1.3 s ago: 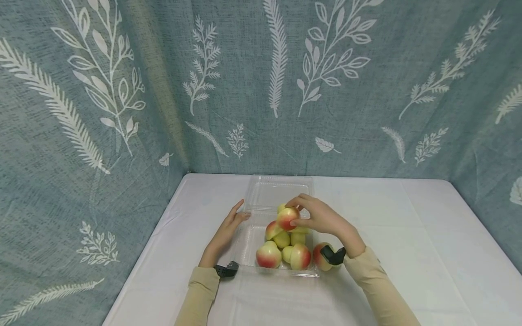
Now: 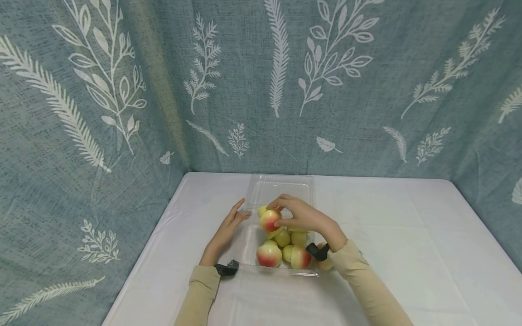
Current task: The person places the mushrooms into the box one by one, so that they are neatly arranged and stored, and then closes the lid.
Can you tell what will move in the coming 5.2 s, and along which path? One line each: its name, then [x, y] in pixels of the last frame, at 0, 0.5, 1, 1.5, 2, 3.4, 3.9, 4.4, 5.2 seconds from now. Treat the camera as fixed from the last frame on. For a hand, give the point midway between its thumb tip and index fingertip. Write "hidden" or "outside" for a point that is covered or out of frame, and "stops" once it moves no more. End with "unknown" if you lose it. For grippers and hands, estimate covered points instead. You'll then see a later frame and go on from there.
red-capped yellow toy mushroom: [269, 219] [262, 221] [258, 223] [256, 223] [255, 226] [253, 231] stops
right hand: [260, 215] [253, 218] [249, 220] [248, 220] [245, 222] [246, 228] [245, 227] [246, 226] [248, 224]

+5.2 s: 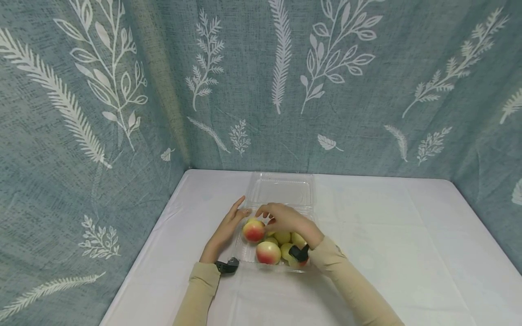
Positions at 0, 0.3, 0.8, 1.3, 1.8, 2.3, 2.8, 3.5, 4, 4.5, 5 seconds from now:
right hand: [250, 221] [252, 219] [256, 218] [263, 219] [272, 219] [283, 220] [296, 223] [310, 231] [316, 238] [320, 246] [317, 248]

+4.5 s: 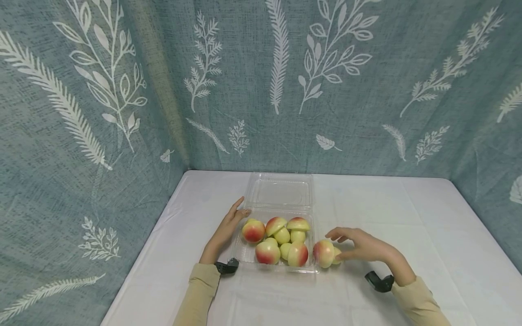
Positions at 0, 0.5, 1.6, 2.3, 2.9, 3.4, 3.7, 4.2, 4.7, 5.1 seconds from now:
red-capped yellow toy mushroom: [327, 254] [327, 253] [334, 247] [332, 237] [318, 233] [307, 232] [303, 232] [294, 233] [282, 236] [272, 240]
right hand: [319, 245] [316, 247] [324, 241] [323, 231] [309, 228] [298, 227] [293, 228] [286, 228] [274, 231] [264, 234]

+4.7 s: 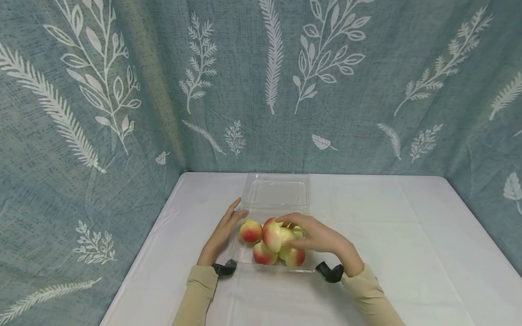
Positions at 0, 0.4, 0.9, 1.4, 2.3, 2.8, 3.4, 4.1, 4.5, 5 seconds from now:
red-capped yellow toy mushroom: [277, 236] [268, 240] [259, 242] [252, 243] [246, 246] stops
right hand: [271, 232] [260, 234] [254, 237] [244, 238] [237, 243] [238, 244] stops

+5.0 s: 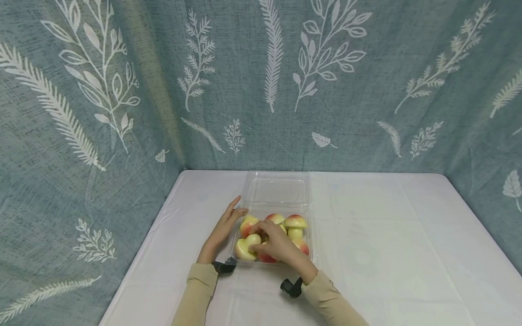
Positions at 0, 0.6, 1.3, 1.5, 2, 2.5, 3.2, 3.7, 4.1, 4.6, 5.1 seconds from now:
right hand: [240, 238] [241, 239] [251, 232] [256, 231] [266, 222] [275, 219] [292, 206] [296, 204] [299, 199] stops

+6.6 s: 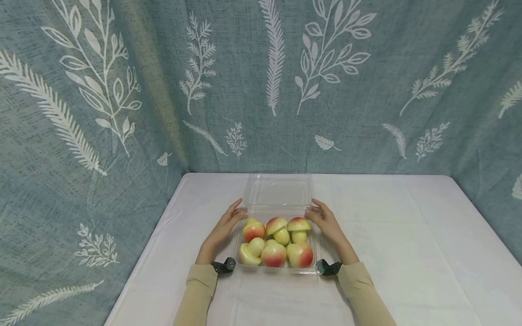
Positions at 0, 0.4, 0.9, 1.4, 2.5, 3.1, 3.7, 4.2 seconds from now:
clear plastic box's hinged lid: [279, 191] [279, 191] [279, 191] [280, 191] [281, 184] [280, 179] [281, 178] [284, 177]
left hand: [233, 204] [234, 202] [235, 198] [237, 195] [237, 191] [237, 188] stops

